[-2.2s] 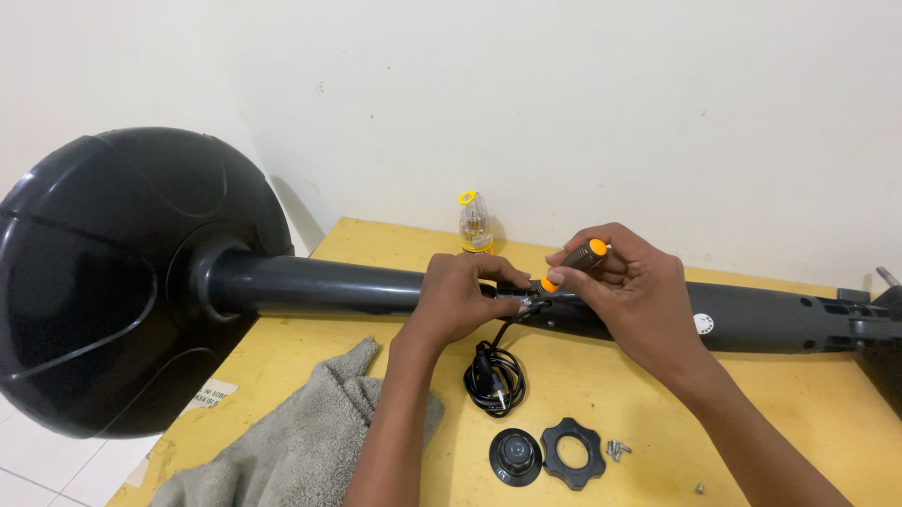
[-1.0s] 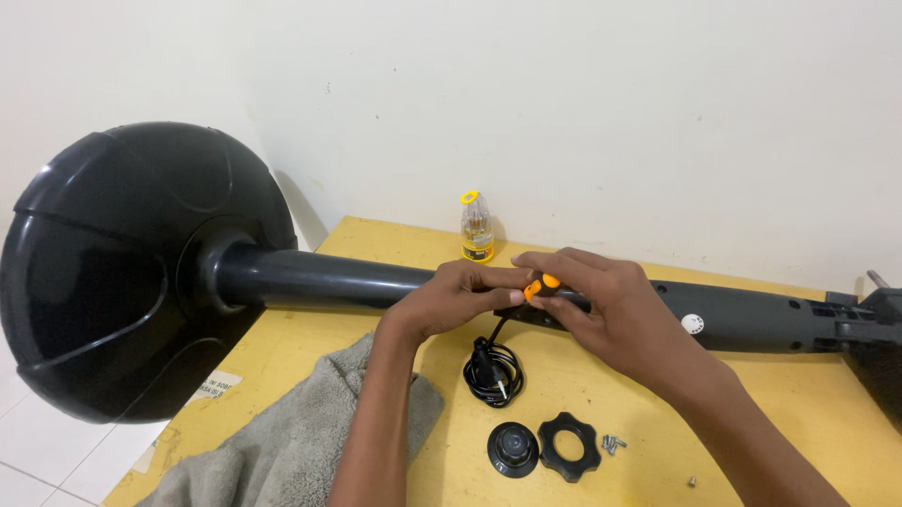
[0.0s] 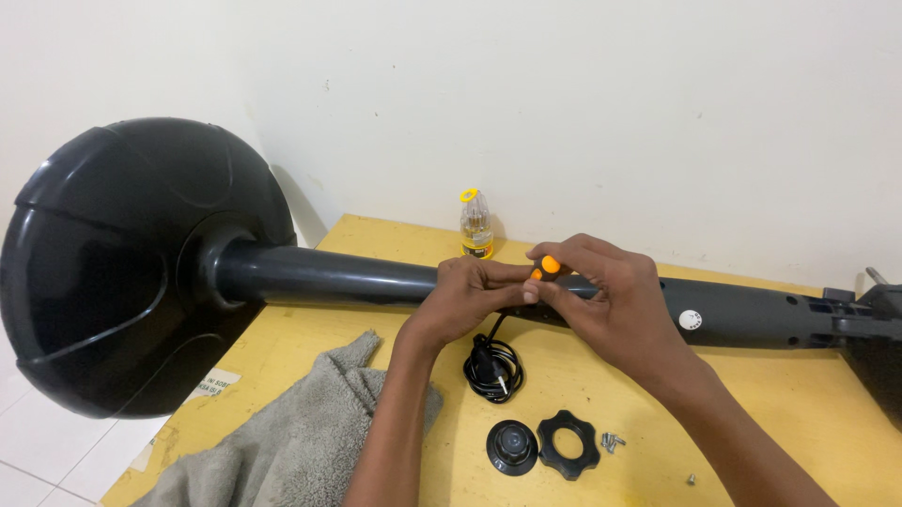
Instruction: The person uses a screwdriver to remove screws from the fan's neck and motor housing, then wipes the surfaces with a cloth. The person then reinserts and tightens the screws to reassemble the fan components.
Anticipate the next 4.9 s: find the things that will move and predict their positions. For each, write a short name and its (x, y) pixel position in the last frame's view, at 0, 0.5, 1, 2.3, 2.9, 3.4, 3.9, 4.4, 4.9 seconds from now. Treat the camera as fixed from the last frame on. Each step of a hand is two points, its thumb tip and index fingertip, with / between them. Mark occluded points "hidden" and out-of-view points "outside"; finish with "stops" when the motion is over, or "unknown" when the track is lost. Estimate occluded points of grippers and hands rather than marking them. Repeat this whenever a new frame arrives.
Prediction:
orange and black screwdriver: (544, 270) (541, 271) (534, 268) (510, 276) (604, 242) (577, 247) (608, 241) (658, 272) (771, 353)
left hand: (535, 295)/(536, 272) (537, 295)/(537, 271) (527, 292)/(523, 277) (471, 293)/(490, 277) (492, 317)/(501, 278) (527, 322)/(523, 273) (514, 320)/(524, 272) (503, 299)/(501, 286) (588, 295)/(581, 295)
right hand: (532, 284)/(531, 252) (528, 287)/(527, 256) (513, 289)/(533, 258) (511, 298)/(521, 268) (614, 219)/(617, 208) (580, 245)/(581, 224) (610, 235)/(603, 210) (627, 284)/(629, 252) (732, 337)/(738, 327)

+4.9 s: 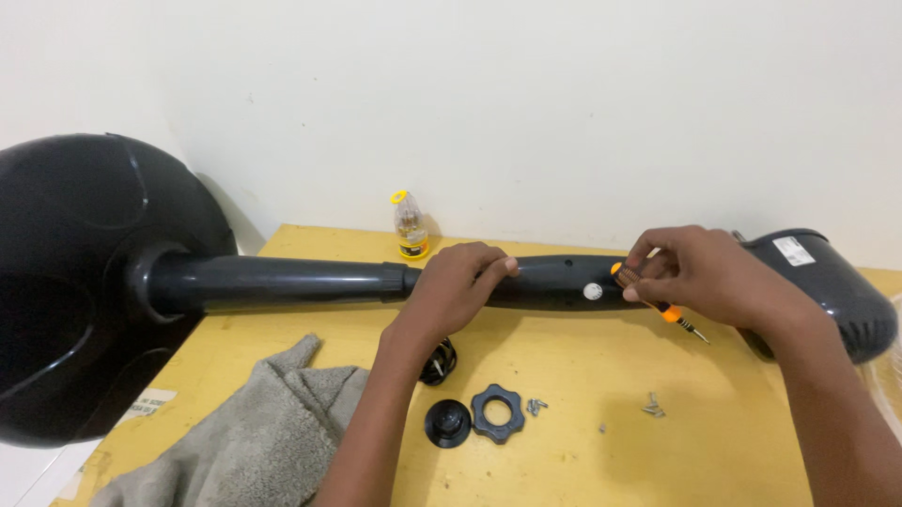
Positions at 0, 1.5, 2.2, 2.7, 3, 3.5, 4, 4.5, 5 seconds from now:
orange and black screwdriver: (658, 303) (712, 375) stops
gray cloth: (254, 439) (414, 297) (740, 293) (657, 308) (638, 307) (644, 303) (662, 300) (731, 289) (709, 246)
black pedestal fan stand with motor: (426, 284) (486, 299) (433, 286) (422, 296) (430, 295) (430, 293) (430, 294) (429, 293) (431, 272)
left hand: (511, 269)/(506, 271) (425, 190)/(394, 185) (501, 319)/(502, 253) (499, 325)/(488, 269) (501, 320)/(484, 250) (504, 319)/(487, 232) (512, 322)/(488, 234) (507, 325)/(487, 277) (501, 285)/(488, 246)
right hand: (632, 294)/(640, 286) (378, 367)/(406, 254) (590, 307)/(609, 235) (541, 332)/(531, 266) (499, 299)/(522, 238) (515, 286)/(537, 244) (536, 282)/(550, 241) (622, 301)/(627, 229) (635, 261)/(616, 216)

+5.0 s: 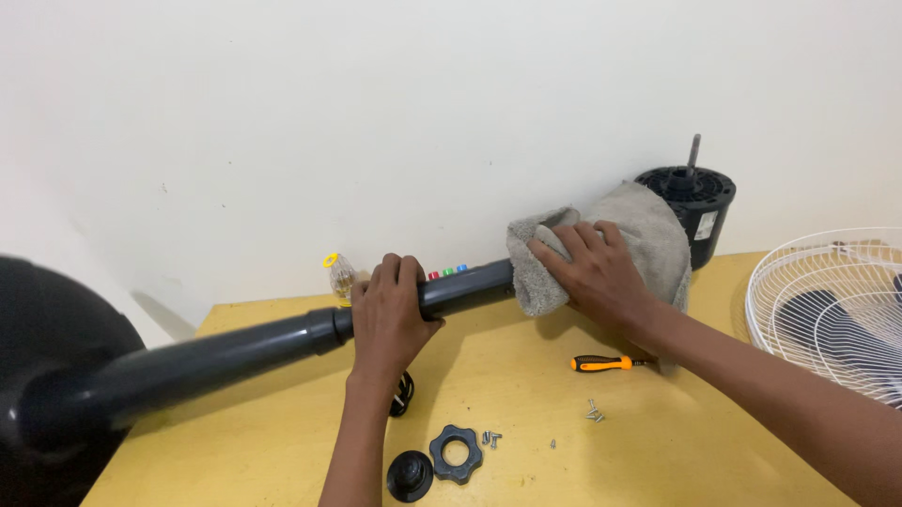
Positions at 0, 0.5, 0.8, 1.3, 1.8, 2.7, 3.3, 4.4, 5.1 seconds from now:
gray cloth: (620, 253) (619, 275) (680, 219) (684, 267) (728, 243) (701, 283) (683, 263) (701, 287) (707, 256)
black pedestal fan stand with motor: (369, 318) (372, 321) (376, 330) (357, 331) (355, 350) (351, 353) (353, 360) (355, 348) (358, 353)
left hand: (439, 321)/(419, 285) (444, 335)/(427, 290) (442, 340)/(437, 288) (557, 321)/(533, 289) (541, 331)/(546, 280) (548, 344)/(552, 290) (581, 336)/(554, 294) (581, 322)/(556, 294) (583, 331)/(560, 295)
right hand: (561, 277)/(534, 239) (571, 310)/(539, 261) (678, 236)/(711, 171) (692, 227)/(702, 232) (724, 202)/(753, 175) (638, 242)/(660, 222) (649, 303)/(668, 219) (681, 336)/(644, 284) (674, 203)/(660, 211)

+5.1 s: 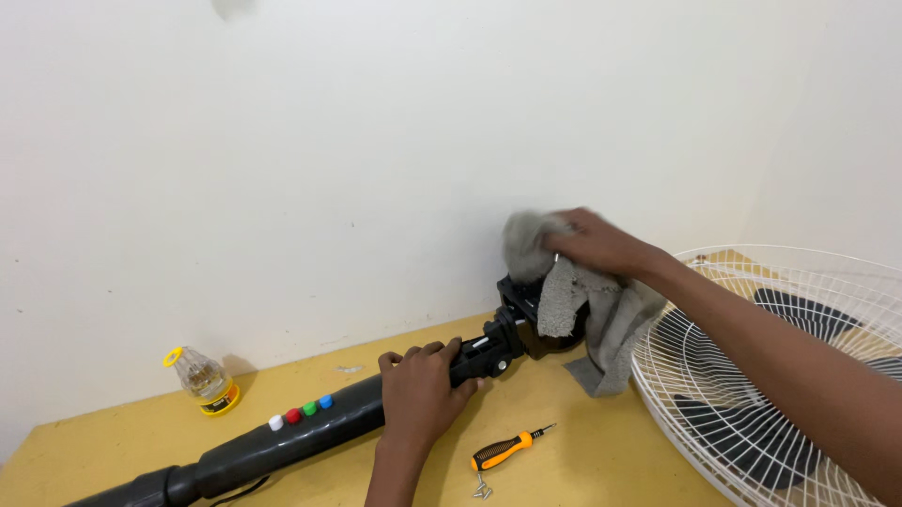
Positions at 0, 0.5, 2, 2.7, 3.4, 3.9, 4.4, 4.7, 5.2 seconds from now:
gray cloth: (585, 289) (580, 293) (577, 371) (562, 341) (559, 314) (558, 325) (573, 330) (555, 299) (555, 311)
black pedestal fan stand with motor: (233, 466) (233, 468) (229, 447) (233, 447) (227, 448) (230, 448) (231, 453) (230, 448) (221, 453)
left hand: (482, 387)/(455, 350) (481, 396)/(459, 345) (466, 361)/(443, 329) (467, 360)/(447, 329) (466, 362)/(447, 329) (465, 363)/(445, 332) (465, 362)/(447, 331) (464, 364)/(447, 332) (459, 367)/(446, 332)
right hand: (546, 241)/(537, 249) (514, 271)/(522, 274) (575, 292)/(582, 269) (557, 292)/(596, 231) (568, 273)/(590, 230) (572, 264)/(584, 247) (593, 257)/(571, 265) (559, 222)/(552, 235) (554, 263)/(566, 250)

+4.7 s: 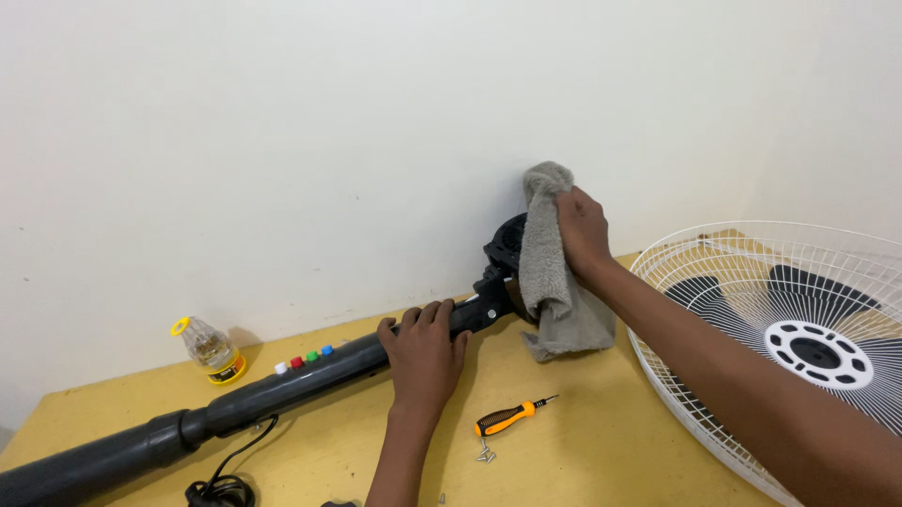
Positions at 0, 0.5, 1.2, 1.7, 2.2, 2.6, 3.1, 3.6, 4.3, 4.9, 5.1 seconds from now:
gray cloth: (554, 270) (554, 281) (537, 293) (540, 300) (492, 305) (476, 301) (365, 253) (371, 313) (385, 299) stops
black pedestal fan stand with motor: (240, 410) (230, 414) (236, 406) (233, 410) (262, 417) (254, 423) (263, 428) (256, 439) (248, 434) (235, 415) (233, 408)
left hand: (464, 334)/(448, 304) (459, 336)/(447, 303) (458, 335)/(448, 303) (453, 341)/(446, 303) (434, 398)/(422, 336) (432, 404)/(425, 340) (433, 405)/(414, 350) (432, 412)/(427, 353) (437, 408)/(430, 350) (397, 397)/(394, 318) (369, 375)/(367, 317)
right hand: (559, 197)/(552, 210) (554, 236)/(566, 224) (492, 277)/(477, 249) (527, 252)/(508, 228) (488, 240)/(474, 196) (478, 224)/(467, 188) (365, 213)/(360, 169) (442, 324)/(414, 315) (488, 395)/(444, 328) (452, 339)/(442, 301) (476, 345)/(446, 290)

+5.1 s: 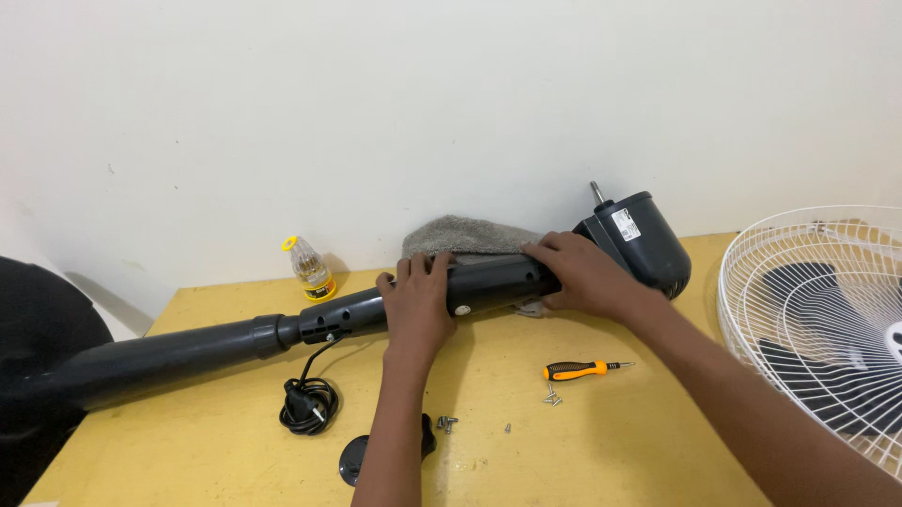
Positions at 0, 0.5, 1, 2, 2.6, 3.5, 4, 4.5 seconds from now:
orange and black screwdriver: (585, 369) (585, 369) (585, 369) (607, 258) (616, 259) (603, 260) (584, 270) (584, 278)
black pedestal fan stand with motor: (326, 323) (334, 328) (335, 333) (335, 328) (334, 330) (340, 328) stops
left hand: (441, 316)/(446, 262) (471, 344)/(466, 279) (492, 312)/(492, 260) (510, 328)/(508, 267) (507, 326)/(511, 271) (514, 299)/(480, 276) (506, 289)/(485, 266) (530, 360)/(546, 350)
right hand: (546, 304)/(524, 247) (560, 312)/(541, 262) (563, 296)/(558, 261) (595, 285)/(600, 262) (595, 287)/(606, 274) (581, 277)/(582, 258) (561, 293)/(561, 263) (559, 301)/(548, 261)

